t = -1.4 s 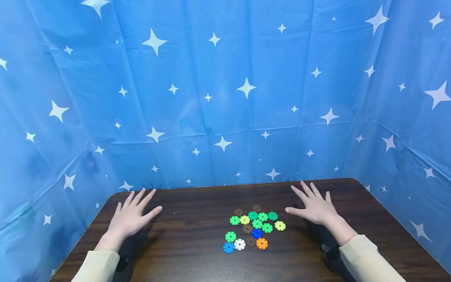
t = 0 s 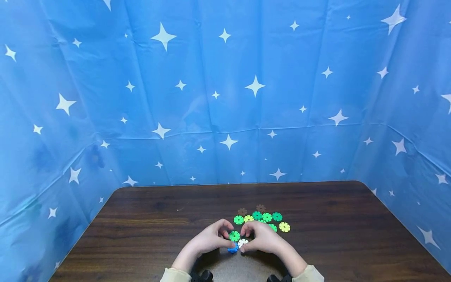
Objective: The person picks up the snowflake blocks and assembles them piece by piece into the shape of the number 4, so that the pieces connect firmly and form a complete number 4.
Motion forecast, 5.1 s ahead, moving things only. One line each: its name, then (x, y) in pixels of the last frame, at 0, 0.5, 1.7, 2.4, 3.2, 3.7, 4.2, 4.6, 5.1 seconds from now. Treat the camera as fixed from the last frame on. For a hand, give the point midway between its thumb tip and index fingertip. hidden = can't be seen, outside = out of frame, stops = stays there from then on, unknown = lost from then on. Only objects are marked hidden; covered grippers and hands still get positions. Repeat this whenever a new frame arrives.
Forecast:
light blue snowflake block: (233, 249) (233, 248) (232, 246) (229, 233) (228, 212) (230, 212) (230, 211) (233, 208) (233, 208)
white snowflake block: (243, 244) (244, 245) (243, 244) (246, 238) (244, 205) (240, 205) stops
left hand: (229, 229) (230, 237) (228, 239) (225, 225) (222, 207) (225, 209) (225, 208) stops
right hand: (235, 235) (236, 237) (236, 238) (238, 226) (239, 197) stops

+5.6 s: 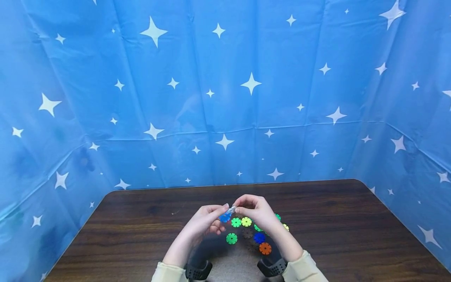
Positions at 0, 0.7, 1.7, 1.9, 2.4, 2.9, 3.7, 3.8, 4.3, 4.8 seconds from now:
light blue snowflake block: (225, 216) (221, 223) (217, 220) (217, 220) (217, 220) (219, 219) stops
green snowflake block: (232, 238) (232, 238) (232, 237) (233, 236) (235, 204) (233, 203) stops
right hand: (229, 202) (226, 204) (226, 231) (227, 226) (233, 199) (231, 197) stops

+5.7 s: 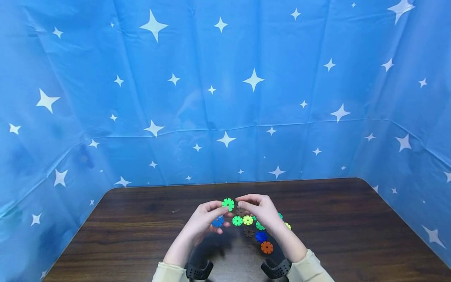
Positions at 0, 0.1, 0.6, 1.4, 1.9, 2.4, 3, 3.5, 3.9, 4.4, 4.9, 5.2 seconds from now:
brown snowflake block: (254, 244) (254, 244) (254, 244) (254, 244) (254, 244) (252, 210) (239, 193) (236, 196) stops
right hand: (231, 198) (234, 202) (245, 227) (246, 237) (248, 235) (245, 203) (233, 185) (231, 189) stops

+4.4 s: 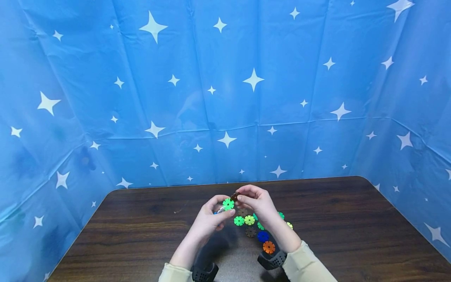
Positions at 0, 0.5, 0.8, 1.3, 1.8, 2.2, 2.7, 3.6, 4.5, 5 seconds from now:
light blue snowflake block: (216, 215) hidden hidden hidden (217, 224) stops
white snowflake block: (221, 211) (220, 209) (219, 209) (219, 210) (220, 216) stops
right hand: (231, 190) (232, 191) (232, 191) (231, 193) (230, 193) (228, 195) (229, 196) (254, 230) (262, 238) (262, 239)

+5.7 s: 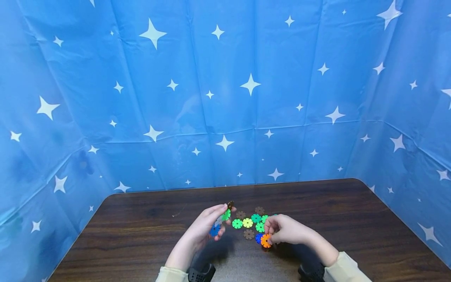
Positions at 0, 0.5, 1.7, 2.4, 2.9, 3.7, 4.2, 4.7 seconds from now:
orange snowflake block: (266, 240) (248, 200) (235, 197) (233, 197) stops
right hand: (260, 230) (241, 193) (230, 191) (228, 191) (227, 193) (228, 190) (247, 195) (269, 206)

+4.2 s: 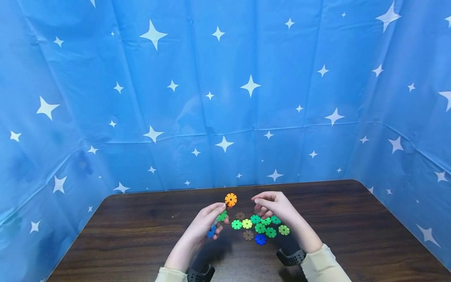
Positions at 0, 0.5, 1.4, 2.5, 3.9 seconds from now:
yellow snowflake block: (283, 230) (283, 230) (283, 229) (285, 227) (245, 191)
right hand: (247, 196) (269, 206) (274, 223) (275, 220) (241, 186)

